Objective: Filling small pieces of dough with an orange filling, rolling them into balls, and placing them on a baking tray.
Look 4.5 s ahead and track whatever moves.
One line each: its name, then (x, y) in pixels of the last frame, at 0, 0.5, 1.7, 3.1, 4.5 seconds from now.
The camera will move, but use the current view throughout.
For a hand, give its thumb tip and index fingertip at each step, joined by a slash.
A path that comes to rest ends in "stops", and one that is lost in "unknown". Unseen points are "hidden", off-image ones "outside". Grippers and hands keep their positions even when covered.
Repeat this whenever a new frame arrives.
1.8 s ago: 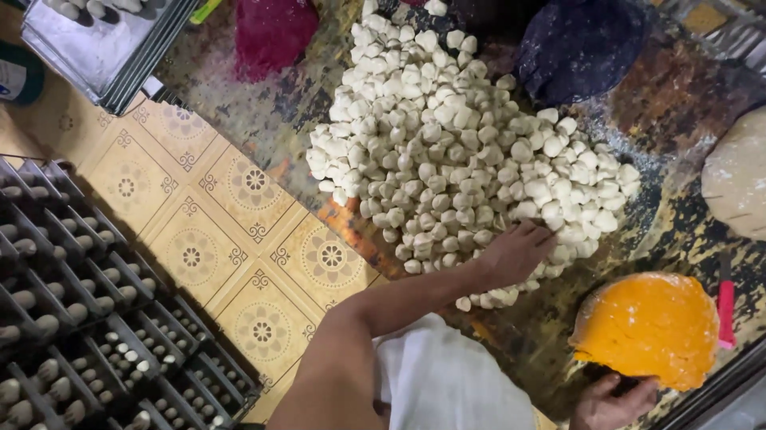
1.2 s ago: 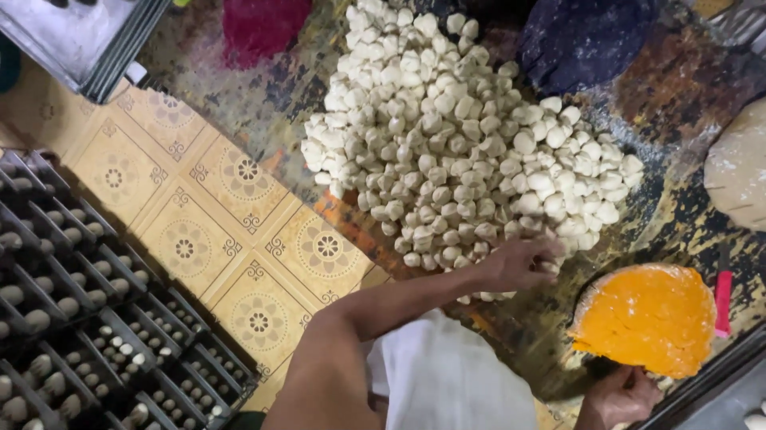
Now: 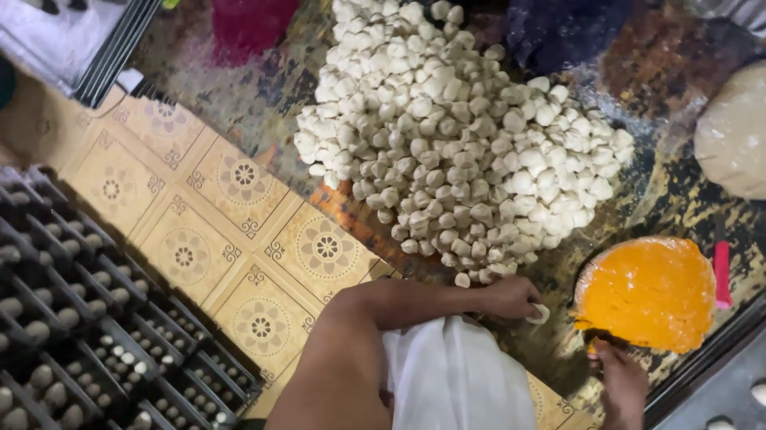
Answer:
small white dough piece: (539, 314) (552, 301) (553, 319) (546, 319) hidden
pinch of orange filling: (592, 349) (560, 299) hidden hidden hidden
left hand: (543, 315)/(535, 316) (562, 301)/(549, 316) (547, 322)/(560, 322) (526, 341)/(559, 321) outside/(649, 419)
right hand: (603, 341)/(598, 352) (549, 315)/(561, 298) (552, 325)/(555, 315) (547, 328)/(550, 324) outside

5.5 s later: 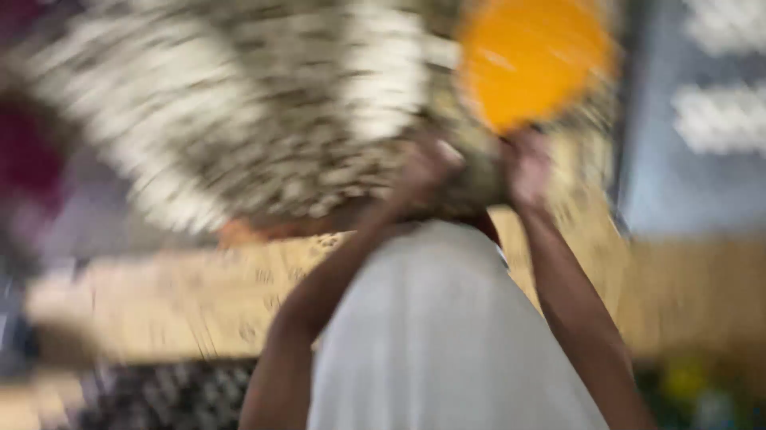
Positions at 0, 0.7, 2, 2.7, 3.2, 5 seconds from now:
small white dough piece: (449, 153) (501, 203) (511, 205) (510, 212) (534, 209) hidden
small white dough piece: (442, 51) (442, 51) (442, 51) (442, 51) (442, 51) (480, 232)
left hand: (432, 148)/(434, 140) (505, 204)/(503, 205) (511, 213)/(517, 201) (511, 230)/(522, 205) (532, 202)/(536, 189) (481, 225)/(480, 227)
right hand: (505, 147)/(511, 138) (514, 204)/(515, 199) (516, 203)/(520, 203) (515, 226)/(517, 218) (544, 217)/(554, 196) (553, 162)/(556, 159)

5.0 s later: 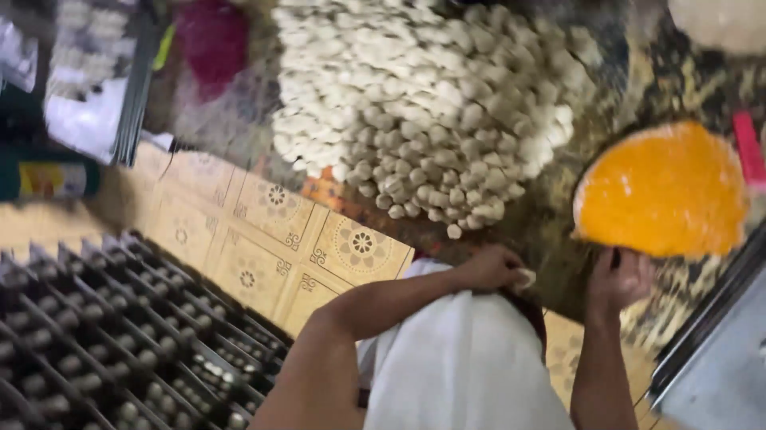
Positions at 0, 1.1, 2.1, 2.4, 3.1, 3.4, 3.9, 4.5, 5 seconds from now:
small white dough piece: (524, 278) (558, 262) hidden hidden (720, 399) (749, 417) stops
small white dough piece: hidden hidden hidden hidden hidden hidden hidden (560, 250) (532, 261)
left hand: (525, 274)/(523, 276) (554, 259)/(566, 259) (563, 309)/(587, 273) (562, 277)/(568, 267) (630, 363)/(639, 342) (563, 267)/(580, 261) (517, 196)/(524, 183) (545, 245)/(543, 231) (525, 251)/(526, 230)
right hand: (615, 243)/(618, 243) (558, 264)/(568, 252) (565, 281)/(572, 276) (570, 279)/(575, 277) (741, 409)/(755, 409) outside (586, 257)/(600, 250) (596, 243)/(595, 251) (540, 269)/(545, 265)

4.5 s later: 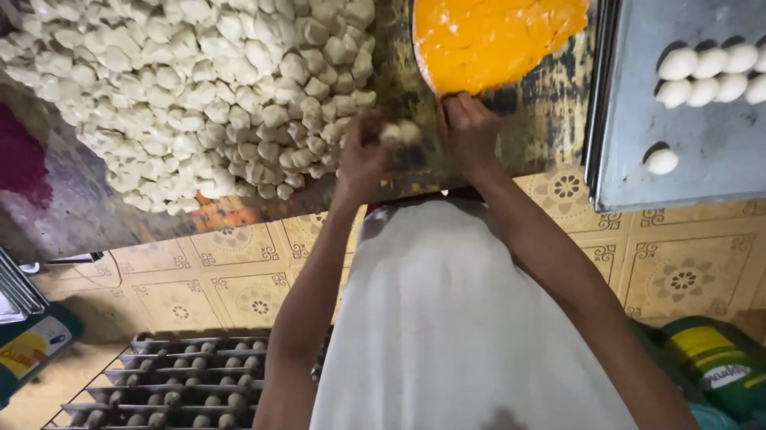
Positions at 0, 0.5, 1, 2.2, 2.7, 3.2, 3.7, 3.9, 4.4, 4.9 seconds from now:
small white dough piece: (407, 131) (414, 147) (410, 128) (458, 131) (462, 143) (465, 154) (480, 160) (555, 173) (663, 161) (654, 187)
small white dough piece: (389, 134) (393, 140) hidden hidden (417, 149) (417, 149) (417, 149) (417, 149) (423, 151) (411, 169)
pinch of orange filling: hidden (412, 152) (411, 136) hidden hidden hidden hidden hidden hidden hidden
left hand: (390, 136)/(380, 124) (389, 149)/(379, 128) (390, 153)/(396, 148) (441, 148)/(452, 142) (471, 149)/(473, 144) (463, 166)/(461, 129) (477, 150)/(479, 128) (518, 162)/(521, 143) (432, 159)/(430, 144) (413, 170)/(415, 164)
right hand: (437, 99)/(443, 106) (412, 157)/(417, 149) (423, 152)/(423, 135) (439, 150)/(438, 138) (460, 153)/(465, 144) (463, 151)/(464, 138) (489, 165)/(500, 144) (563, 168)/(575, 160) (654, 167)/(685, 157) (440, 101)/(443, 97)

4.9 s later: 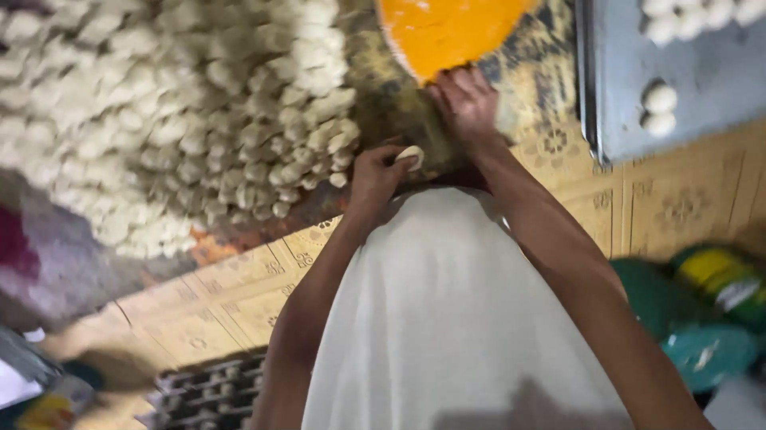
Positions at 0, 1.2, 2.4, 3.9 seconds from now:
small white dough piece: (410, 158) (425, 134) hidden (685, 103)
left hand: (414, 159)/(414, 152) (426, 141)/(433, 118) (445, 138)/(439, 115) (391, 138)/(388, 122)
right hand: (430, 82)/(432, 78) (424, 153)/(422, 136) (451, 133)/(453, 127) (457, 103)/(458, 85)

